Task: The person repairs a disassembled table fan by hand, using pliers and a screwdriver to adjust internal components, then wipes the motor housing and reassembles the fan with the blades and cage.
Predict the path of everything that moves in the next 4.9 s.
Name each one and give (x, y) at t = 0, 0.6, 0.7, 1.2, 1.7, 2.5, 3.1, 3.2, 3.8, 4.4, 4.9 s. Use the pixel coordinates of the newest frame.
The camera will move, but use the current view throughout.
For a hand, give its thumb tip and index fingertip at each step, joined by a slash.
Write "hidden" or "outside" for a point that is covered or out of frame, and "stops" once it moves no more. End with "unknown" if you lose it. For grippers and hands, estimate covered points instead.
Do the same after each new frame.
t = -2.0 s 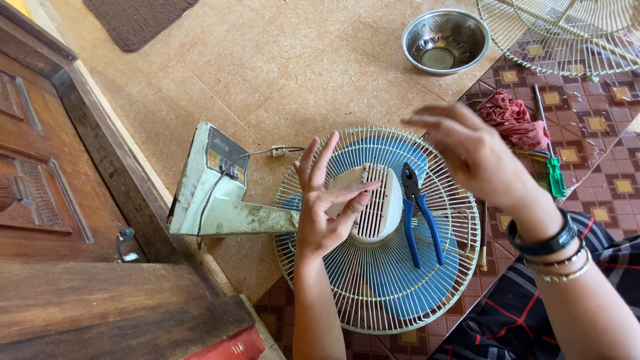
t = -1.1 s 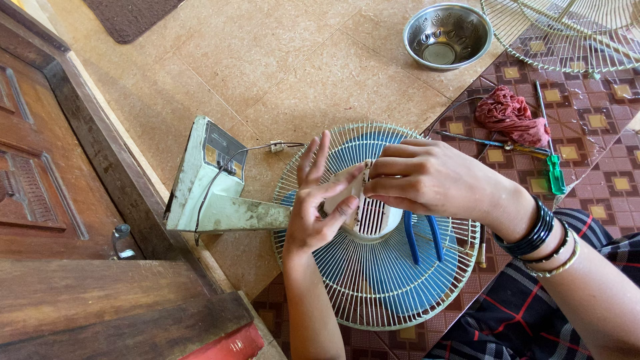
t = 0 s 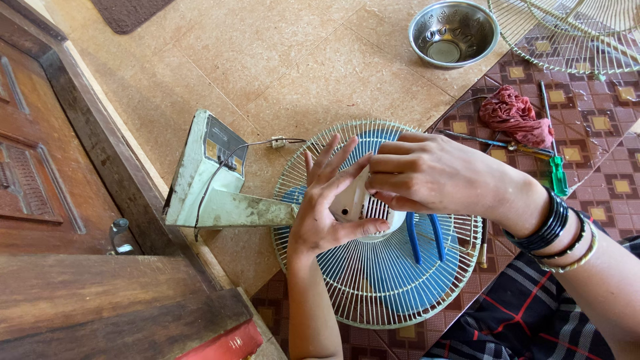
green-handled screwdriver: (555, 152) (555, 152) (555, 152) (555, 152) (555, 152) (555, 152) (555, 152) (555, 152) (606, 130) hidden hidden
left hand: (382, 233)/(369, 164) (380, 243)/(361, 159) (379, 245)/(361, 158) (389, 248)/(367, 154) (390, 251)/(370, 156) (378, 228)/(357, 180) (380, 197)/(366, 187) (381, 196)/(364, 186) (383, 190)/(377, 186) (360, 176)/(336, 145) (384, 188)/(387, 165)
right hand: (385, 210)/(376, 187) (367, 211)/(383, 194) (365, 214)/(391, 186) (377, 202)/(368, 183) (376, 202)/(373, 187) (391, 204)/(362, 189) (478, 114)/(486, 111) (508, 118)/(520, 115) (588, 139)/(607, 131) (610, 87)/outside (475, 10)/outside

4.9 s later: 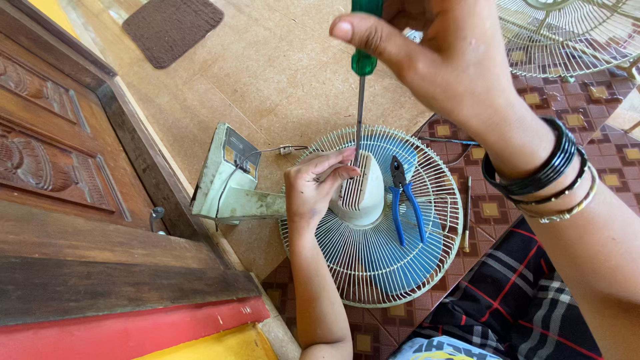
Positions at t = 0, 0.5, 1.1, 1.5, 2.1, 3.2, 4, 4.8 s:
green-handled screwdriver: (363, 64) (345, 67) (343, 69) (369, 46) (426, 27) hidden (324, 101) (271, 92)
left hand: (349, 167)/(349, 148) (351, 164)/(348, 153) (350, 163)/(348, 151) (357, 162)/(354, 152) (351, 159)/(347, 154) (349, 168)/(349, 162) (351, 166)/(354, 160) (340, 155)/(343, 146)
right hand: (347, 38)/(368, 28) (344, 46)/(362, 33) (342, 50)/(363, 34) (378, 29)/(388, 10) outside (334, 68)/outside (307, 74)/(313, 31) (291, 66)/(262, 7)

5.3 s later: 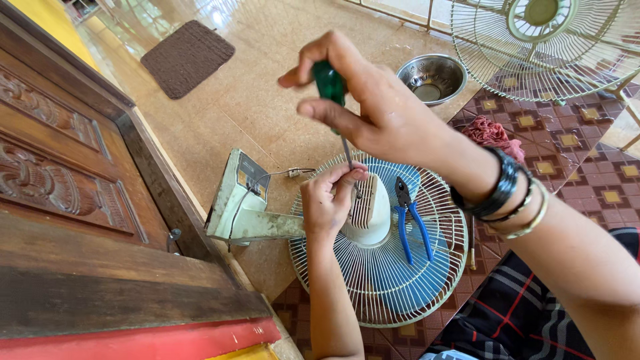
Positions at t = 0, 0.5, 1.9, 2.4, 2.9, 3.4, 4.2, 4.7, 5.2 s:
green-handled screwdriver: (339, 128) (343, 127) (346, 135) (336, 127) (333, 132) (345, 130) (322, 133) (328, 139) (321, 143)
left hand: (358, 170)/(362, 165) (359, 168)/(359, 159) (357, 168)/(359, 149) (351, 161)/(347, 143) (355, 162)/(356, 148) (357, 167)/(344, 142) (346, 154)/(353, 150) (351, 156)/(358, 154) (348, 158)/(356, 157)
right hand: (293, 109)/(294, 69) (289, 117)/(307, 62) (301, 97)/(324, 78) (287, 96)/(329, 74) (289, 104)/(317, 69) (303, 102)/(345, 90) (292, 118)/(276, 85) (302, 123)/(277, 92) (295, 136)/(265, 101)

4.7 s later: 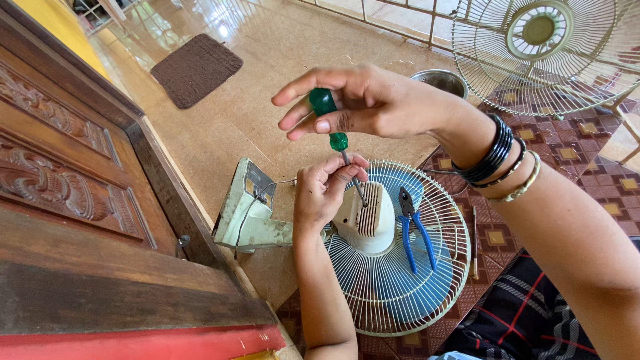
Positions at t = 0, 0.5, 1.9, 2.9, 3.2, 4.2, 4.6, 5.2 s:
green-handled screwdriver: (339, 143) (328, 149) (349, 139) (339, 136) (336, 130) (407, 112) (512, 81) (513, 182)
left hand: (356, 161)/(363, 160) (353, 163)/(360, 162) (358, 160)/(360, 154) (353, 153)/(358, 151) (356, 161)/(364, 161) (395, 165)/(395, 151) (398, 156)/(399, 148) (445, 161)/(446, 166)
right hand: (316, 127)/(291, 98) (311, 138)/(280, 107) (292, 132)/(277, 87) (303, 122)/(306, 105) (295, 111)/(269, 79) (406, 36)/(404, 52) (544, 36)/(542, 41) (504, 191)/(505, 184)

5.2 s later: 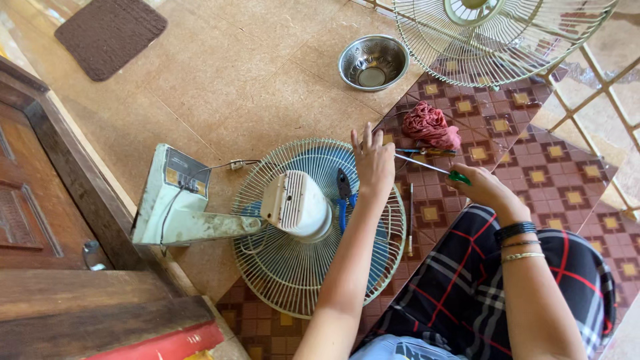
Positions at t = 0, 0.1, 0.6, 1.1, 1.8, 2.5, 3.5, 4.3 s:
green-handled screwdriver: (452, 175) (457, 173) (450, 155) (455, 149) stops
blue-handled pliers: (346, 200) (346, 200) (346, 200) (357, 199) (383, 189) (428, 153) (434, 161) (434, 161)
left hand: (388, 152)/(389, 157) (394, 149)/(392, 157) (405, 165)/(401, 153) (363, 221)/(357, 208) (382, 206)/(369, 176) (412, 176)/(401, 159) (305, 257)/(260, 250) (195, 236)/(204, 226)
right hand: (448, 181)/(451, 172) (452, 182)/(455, 170) (425, 166)/(425, 150) (383, 163)/(376, 155) (375, 201)/(394, 179) (426, 168)/(420, 140) (346, 233)/(336, 184) (304, 243)/(314, 178)

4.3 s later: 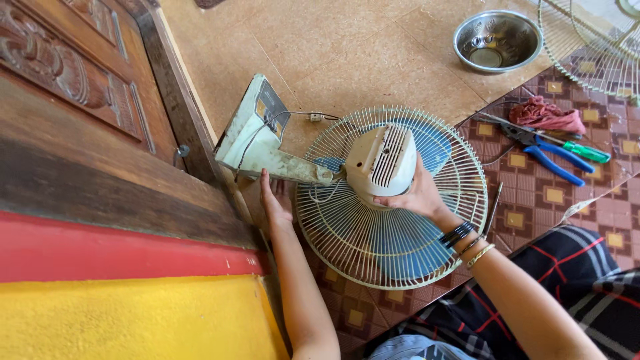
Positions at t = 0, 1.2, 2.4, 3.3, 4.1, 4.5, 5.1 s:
pale green table fan: (362, 180) (377, 157) (354, 100) (385, 140) (388, 116) (383, 108) (396, 106)
left hand: (261, 175)/(267, 170) (269, 131)/(272, 122) (251, 73)/(246, 63) (282, 103)/(279, 109) (295, 145)/(283, 144) (405, 128)/(391, 100) (409, 124)/(387, 100)
right hand: (379, 201)/(400, 142) (441, 130)/(443, 97) (509, 90)/(487, 70) (504, 34)/(515, 9) (503, 93)/(533, 80) (418, 110)/(433, 83) (419, 106)/(430, 85)

